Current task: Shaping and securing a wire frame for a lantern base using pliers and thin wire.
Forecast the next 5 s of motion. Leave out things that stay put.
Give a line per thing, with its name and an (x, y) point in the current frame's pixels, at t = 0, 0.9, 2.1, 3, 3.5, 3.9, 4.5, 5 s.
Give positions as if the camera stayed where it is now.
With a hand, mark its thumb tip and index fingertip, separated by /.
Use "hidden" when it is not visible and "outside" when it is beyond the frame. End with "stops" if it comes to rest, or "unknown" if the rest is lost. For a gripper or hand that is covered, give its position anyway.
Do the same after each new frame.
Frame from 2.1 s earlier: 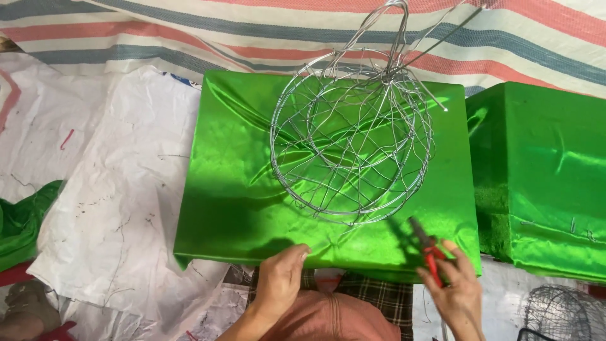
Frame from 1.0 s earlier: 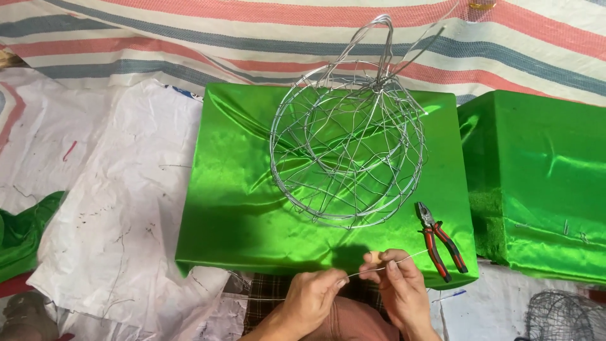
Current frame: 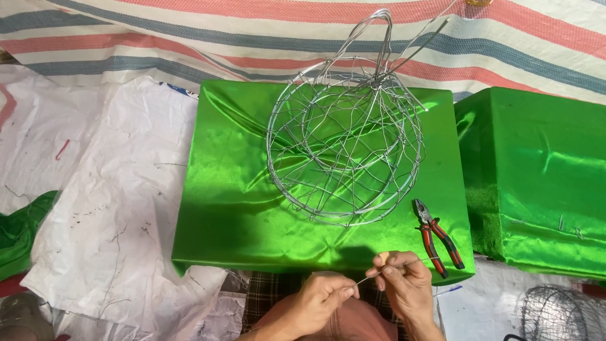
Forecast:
thin wire strand: (365, 279) (378, 278) (378, 261) (419, 262) (416, 256) (416, 249) (443, 231) (457, 226)
left hand: (352, 292)/(356, 297) (348, 293)/(355, 297) (335, 278)/(343, 279) (353, 294)/(360, 299) (357, 299)/(363, 305) (358, 288)/(365, 290) (349, 279)/(356, 287) (357, 290)/(363, 293)
right hand: (385, 271)/(391, 262) (439, 251)/(423, 242) (460, 230)/(451, 223) (391, 277)/(379, 273) (377, 288)/(380, 278) (379, 269)/(380, 262) (396, 254)/(382, 253) (381, 270)/(382, 261)

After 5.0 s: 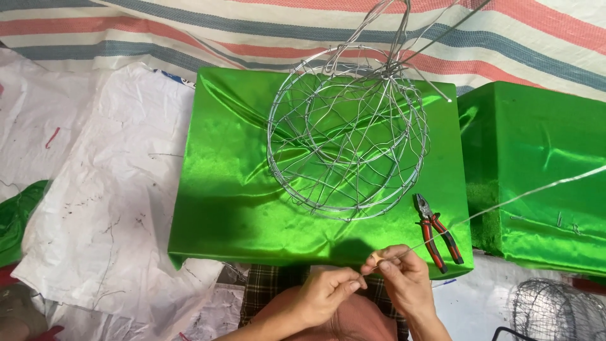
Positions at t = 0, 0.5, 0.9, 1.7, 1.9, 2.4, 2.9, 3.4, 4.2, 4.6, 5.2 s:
thin wire strand: (459, 223) (456, 231) (456, 238) (465, 237) (465, 235) (468, 228) (444, 230) (458, 223) (437, 241) (476, 238) (388, 227)
left hand: (357, 285)/(363, 288) (355, 285)/(363, 287) (349, 268)/(355, 264) (353, 277)/(360, 272) (350, 278)/(355, 279) (346, 277)/(351, 277) (350, 276)/(354, 278) (345, 280)/(353, 283) (310, 280)/(317, 281) (291, 277)/(299, 277) (251, 250)/(261, 252)
right hand: (381, 266)/(382, 257) (395, 263)/(389, 255) (410, 253)/(393, 247) (388, 260)/(384, 248) (401, 254)/(391, 247) (415, 246)/(401, 242) (417, 242)/(403, 235) (421, 238)/(410, 232) (460, 235)/(448, 229) (497, 235)/(490, 226) (511, 222)/(494, 219)

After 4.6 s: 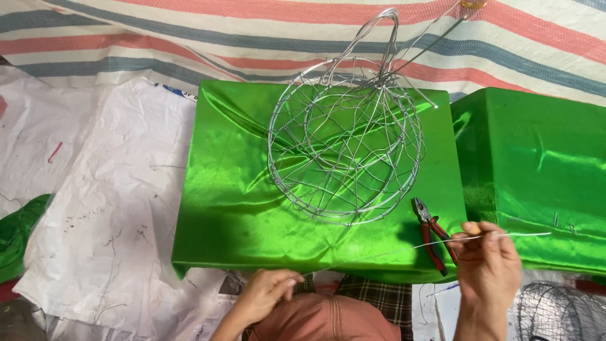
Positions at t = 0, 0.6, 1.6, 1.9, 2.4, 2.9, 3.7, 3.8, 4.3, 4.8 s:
thin wire strand: (473, 237) (386, 228) (395, 213) (375, 221) (425, 220) (423, 231) (444, 224) (445, 221) (382, 233) (378, 218)
left hand: (293, 280)/(301, 280) (253, 254)/(262, 256) (249, 230)/(258, 232) (254, 241)/(264, 238) (248, 272)/(242, 247) (305, 260)/(308, 257) (305, 247)/(307, 245) (307, 247)/(309, 246) (337, 263)/(341, 260) (333, 261)/(336, 258)
right hand: (493, 233)/(486, 225) (507, 220)/(490, 218) (508, 207)/(493, 208) (478, 211)/(485, 203) (432, 229)/(432, 220) (424, 237)/(421, 229) (427, 239)/(421, 231) (428, 239)/(422, 231) (379, 240)/(369, 236) (374, 225)/(364, 219)

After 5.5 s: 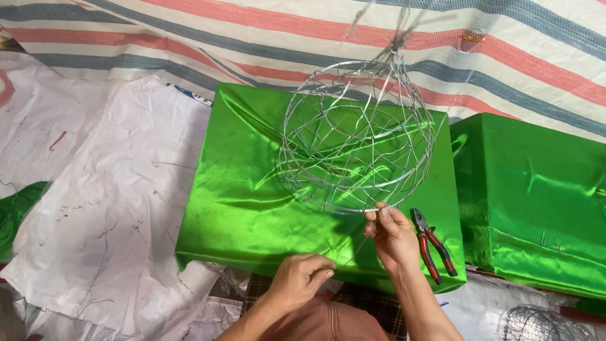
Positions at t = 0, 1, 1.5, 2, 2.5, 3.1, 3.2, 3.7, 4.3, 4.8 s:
wire lantern frame: (358, 135) (351, 131) (348, 130) (347, 125) (349, 127) stops
thin wire strand: (372, 223) (372, 208) (374, 198) (437, 196) (373, 173) (364, 180) (364, 180) (366, 185) (366, 204) (366, 217)
left hand: (330, 272)/(334, 268) (343, 260)/(347, 255) (363, 206)/(372, 191) (359, 193)/(354, 198) (359, 189)/(366, 184) (356, 188)/(369, 145) (360, 190)/(374, 149) (365, 190)/(370, 186) (366, 190)/(366, 187) (362, 188)/(368, 158)
right hand: (383, 211)/(379, 206) (373, 205)/(367, 200) (370, 200)/(365, 198) (473, 186)/(463, 188) (376, 165)/(378, 161) (374, 186)/(369, 189) (375, 187)/(370, 193) (370, 188)/(373, 189) (363, 211)/(363, 199) (367, 228)/(369, 230)

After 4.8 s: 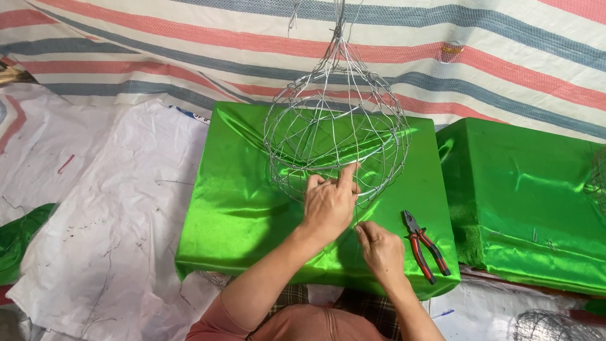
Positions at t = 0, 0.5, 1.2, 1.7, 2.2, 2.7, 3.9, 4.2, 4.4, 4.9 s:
wire lantern frame: (336, 133) (333, 131) (334, 132) (334, 133) (333, 133) (335, 136) (335, 139) (334, 138) (335, 139) (343, 146)
thin wire strand: (357, 218) (353, 226) (347, 211) (347, 211) (347, 212) (355, 225) (368, 252) (349, 247) (354, 251) (375, 263)
left hand: (351, 189)/(354, 160) (348, 186)/(351, 170) (348, 186)/(355, 168) (349, 191)/(348, 188) (348, 190)/(351, 183) (351, 194)/(351, 176) (349, 203)/(348, 200) (343, 202)/(345, 196) (344, 205)/(349, 199) (348, 214)/(355, 208)
right hand: (359, 229)/(362, 231) (354, 245)/(352, 241) (344, 218)/(339, 211) (341, 217)/(336, 209) (347, 221)/(340, 215) (356, 235)/(351, 228) (374, 267)/(360, 270) (358, 255)/(351, 242) (347, 254)/(357, 236) (351, 242)/(353, 237)

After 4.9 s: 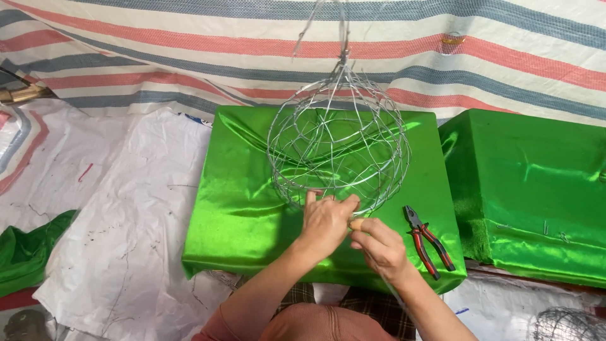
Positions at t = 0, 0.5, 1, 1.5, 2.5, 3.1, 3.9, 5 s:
wire lantern frame: (339, 144) (342, 152) (338, 154) (340, 155) (341, 153) (345, 158) (346, 144) (343, 151)
thin wire strand: (374, 260) (389, 227) (354, 231) (338, 268) (366, 255) (365, 264) (349, 218) (354, 210)
left hand: (347, 213)/(353, 206) (343, 220)/(353, 218) (348, 246)/(349, 214) (350, 234)/(350, 226) (360, 230)/(370, 218) (358, 242)/(365, 227) (358, 255)/(357, 207) (352, 221)/(357, 229)
right hand: (348, 241)/(351, 235) (361, 224)/(352, 227) (356, 239)/(356, 233) (345, 265)/(335, 256) (368, 263)/(364, 255) (367, 249)/(364, 244) (358, 181)/(364, 199) (354, 219)/(348, 218)

